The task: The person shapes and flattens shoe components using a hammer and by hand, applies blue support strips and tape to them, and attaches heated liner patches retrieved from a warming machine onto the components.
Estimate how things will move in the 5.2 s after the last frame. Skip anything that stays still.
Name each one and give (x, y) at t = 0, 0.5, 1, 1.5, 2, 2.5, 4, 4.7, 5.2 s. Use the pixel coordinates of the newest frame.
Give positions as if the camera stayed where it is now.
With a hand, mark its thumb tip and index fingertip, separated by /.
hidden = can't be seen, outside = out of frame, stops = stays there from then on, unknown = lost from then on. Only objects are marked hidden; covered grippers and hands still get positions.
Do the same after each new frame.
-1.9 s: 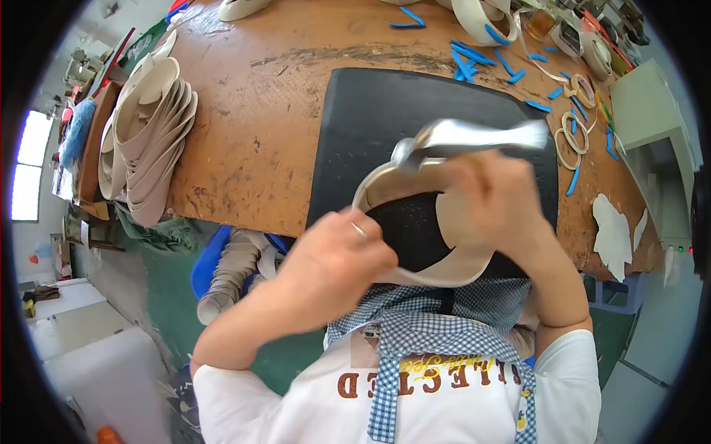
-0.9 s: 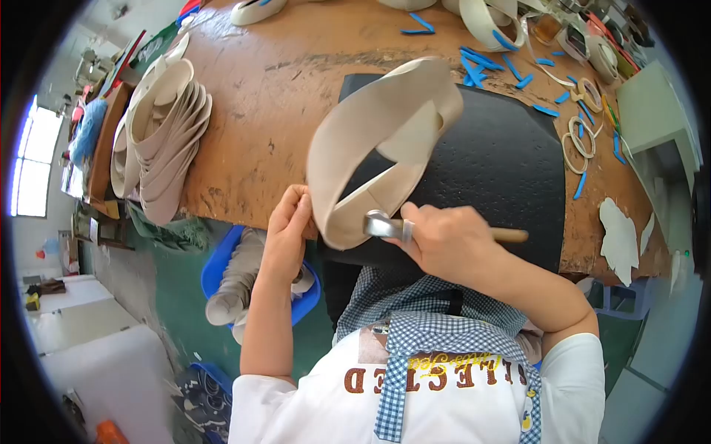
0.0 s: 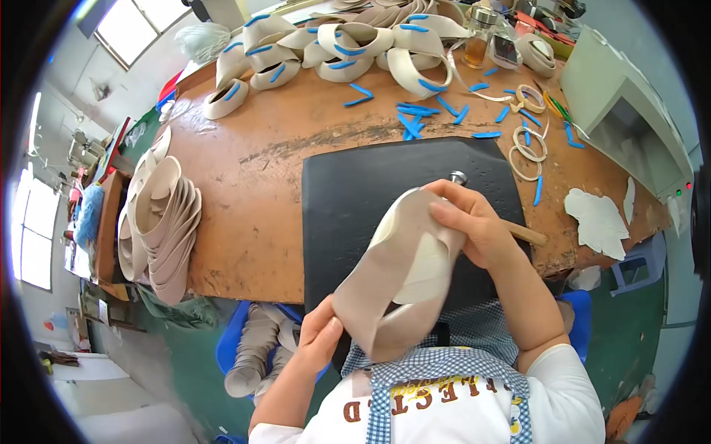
beige shoe upper: (400, 272) (384, 280) (400, 286) (374, 283) (378, 283) (377, 288) (374, 276) (379, 256) (344, 255)
left hand: (333, 318)/(355, 300) (356, 245)/(342, 224) (373, 280)/(381, 277) (355, 266)/(348, 252) (352, 274)/(339, 262) (337, 302)/(337, 294) (328, 257)/(318, 257) (340, 293)/(346, 265) (364, 302)/(378, 271)
right hand: (436, 201)/(415, 197) (376, 224)/(374, 216) (380, 233)/(383, 232) (384, 223)/(376, 216) (403, 269)/(408, 257) (416, 279)/(420, 274) (395, 250)/(403, 211) (434, 177)/(407, 193) (429, 213)/(426, 206)

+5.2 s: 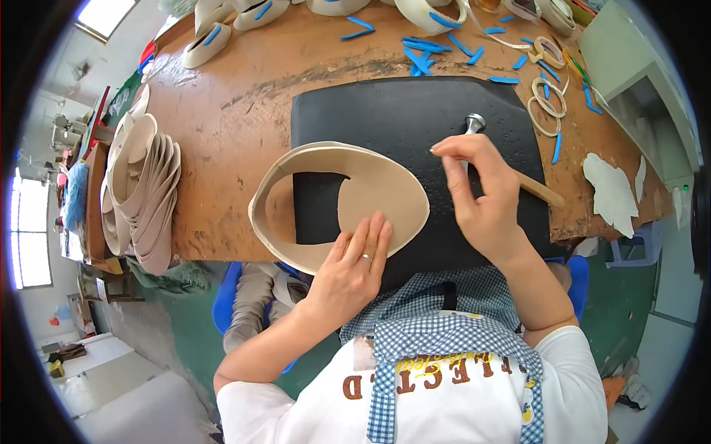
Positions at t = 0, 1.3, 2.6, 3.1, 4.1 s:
beige shoe upper: (342, 206) (352, 228) (366, 227) (361, 248) (358, 234)
left hand: (366, 262)/(383, 226) (360, 188)/(350, 167) (328, 140)/(327, 158) (344, 158)/(346, 176) (312, 174)/(327, 182)
right hand: (450, 160)/(447, 151) (436, 202)/(442, 173) (387, 287)/(392, 285) (374, 239)/(368, 231) (383, 226)/(378, 203)

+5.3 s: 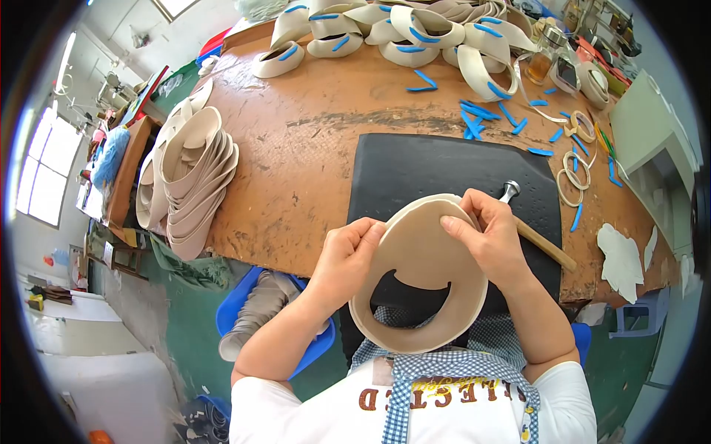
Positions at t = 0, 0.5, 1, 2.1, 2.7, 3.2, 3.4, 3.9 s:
metal hammer with wooden handle: (528, 233) (528, 233) (528, 233) (519, 225) (492, 267) (510, 190) (465, 176) (494, 191)
beige shoe upper: (420, 270) (421, 269) (409, 285) (420, 238) stops
left hand: (381, 227)/(390, 235) (395, 245)/(394, 241) (409, 231)/(410, 226) (440, 298)/(458, 264) (432, 306)/(449, 282) (434, 303)/(451, 281) (429, 298)/(450, 277) (421, 298)/(445, 280)
right hand: (446, 218)/(461, 228) (447, 220)/(453, 179) (422, 240)/(422, 208) (514, 229)/(520, 216) (475, 268)/(480, 248) (478, 207)/(485, 195) (441, 193)/(453, 186) (473, 192)/(488, 185)

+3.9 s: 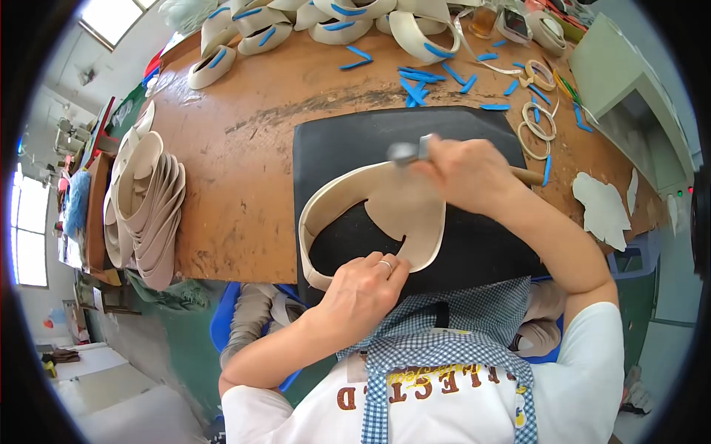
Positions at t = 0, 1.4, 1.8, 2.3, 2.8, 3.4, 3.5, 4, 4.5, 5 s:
metal hammer with wooden handle: (444, 159) (503, 179) stops
beige shoe upper: (372, 222) (390, 233) (210, 121) (131, 179) (380, 182) (570, 360) (557, 369) (535, 357) (522, 337) (546, 335)
stack of beige shoe uppers: (150, 209) (150, 209) (150, 209) (145, 191) (444, 169) (598, 347) (580, 356) (548, 355) (530, 337) (550, 336)
left hand: (382, 288)/(404, 265) (340, 223)/(350, 213) (204, 209)/(193, 179) (179, 238)/(155, 213) (437, 321)/(460, 249) (581, 352)/(576, 324) (568, 365)/(565, 339) (554, 284)/(558, 285) (534, 305)/(543, 305) outside
right hand: (419, 165)/(435, 153) (419, 189)/(413, 185) (425, 176)/(418, 176) (404, 193)/(402, 194) (464, 204)/(401, 132) (576, 379)/(577, 347) (564, 379)/(562, 356) (549, 365)/(543, 364) (506, 340)/(511, 345) (533, 303)/(545, 303)

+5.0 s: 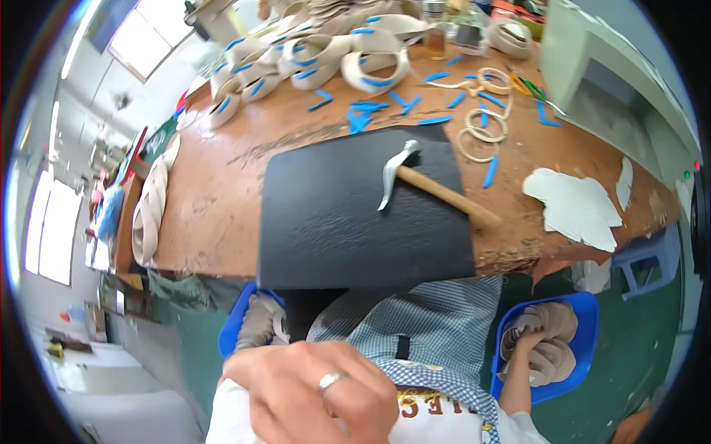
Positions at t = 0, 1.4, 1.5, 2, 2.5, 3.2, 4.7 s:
stack of beige shoe uppers: (547, 361) hidden hidden hidden hidden (447, 351) hidden
white shoe upper: hidden (146, 191) (144, 191) (201, 206) (209, 207) (232, 188) (273, 208)
white shoe upper: hidden hidden hidden (291, 184) (302, 163) (315, 162) (254, 152)
white shoe upper: (147, 228) (146, 222) (156, 227) (218, 242) (228, 229) (176, 227) (176, 227)
white shoe upper: hidden (150, 171) (154, 173) (193, 167) stops
blue support strip: (490, 172) (490, 172) (490, 172) (490, 172) (490, 172) (490, 172) (498, 185)
left hand: outside (160, 217)/(148, 215) (159, 210)/(151, 211) (230, 250)/(203, 220) (204, 253)/(194, 242) (247, 246)/(239, 237) (321, 273)/(316, 230)
right hand: (529, 326)/(543, 326) (392, 225)/(386, 208) (400, 228)/(393, 209) (251, 199)/(258, 197) (250, 185)/(254, 167) (303, 152)/(295, 154) (498, 162)/(502, 164)

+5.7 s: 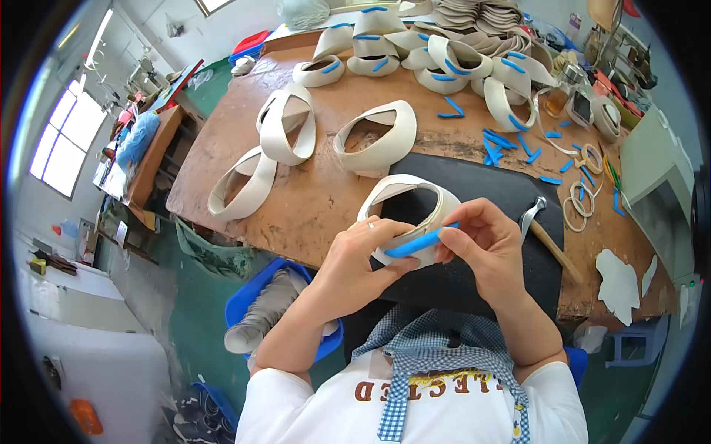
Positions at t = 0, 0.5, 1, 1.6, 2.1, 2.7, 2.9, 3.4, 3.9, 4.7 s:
white shoe upper: (409, 220) (409, 217) (408, 217) (425, 238) (334, 83) (325, 107) stops
white shoe upper: (375, 138) (375, 138) (375, 138) (375, 138) (375, 138) (402, 172) (428, 215) (429, 215) (429, 215) (432, 189)
blue support strip: (420, 242) (419, 239) (415, 236) (413, 287) (354, 92) (326, 129) stops
blue support strip: hidden hidden hidden hidden hidden hidden hidden (485, 123) (492, 193) (445, 229)
left hand: (405, 267)/(411, 233) (419, 269)/(417, 233) (406, 251)/(407, 233) (402, 294)/(417, 273) (349, 101)/(349, 91) (398, 213)/(406, 194) (448, 283)/(454, 258) (437, 250)/(443, 232) (451, 231)/(449, 211) (426, 237)/(423, 204)
right hand: (447, 232)/(447, 221) (447, 226)/(448, 218) (443, 227)/(439, 219) (437, 283)/(439, 277) (518, 221)/(520, 206) (557, 182)/(549, 172) (537, 168)/(535, 163) (481, 128)/(489, 125) (509, 182)/(499, 180) (468, 227)/(464, 214)

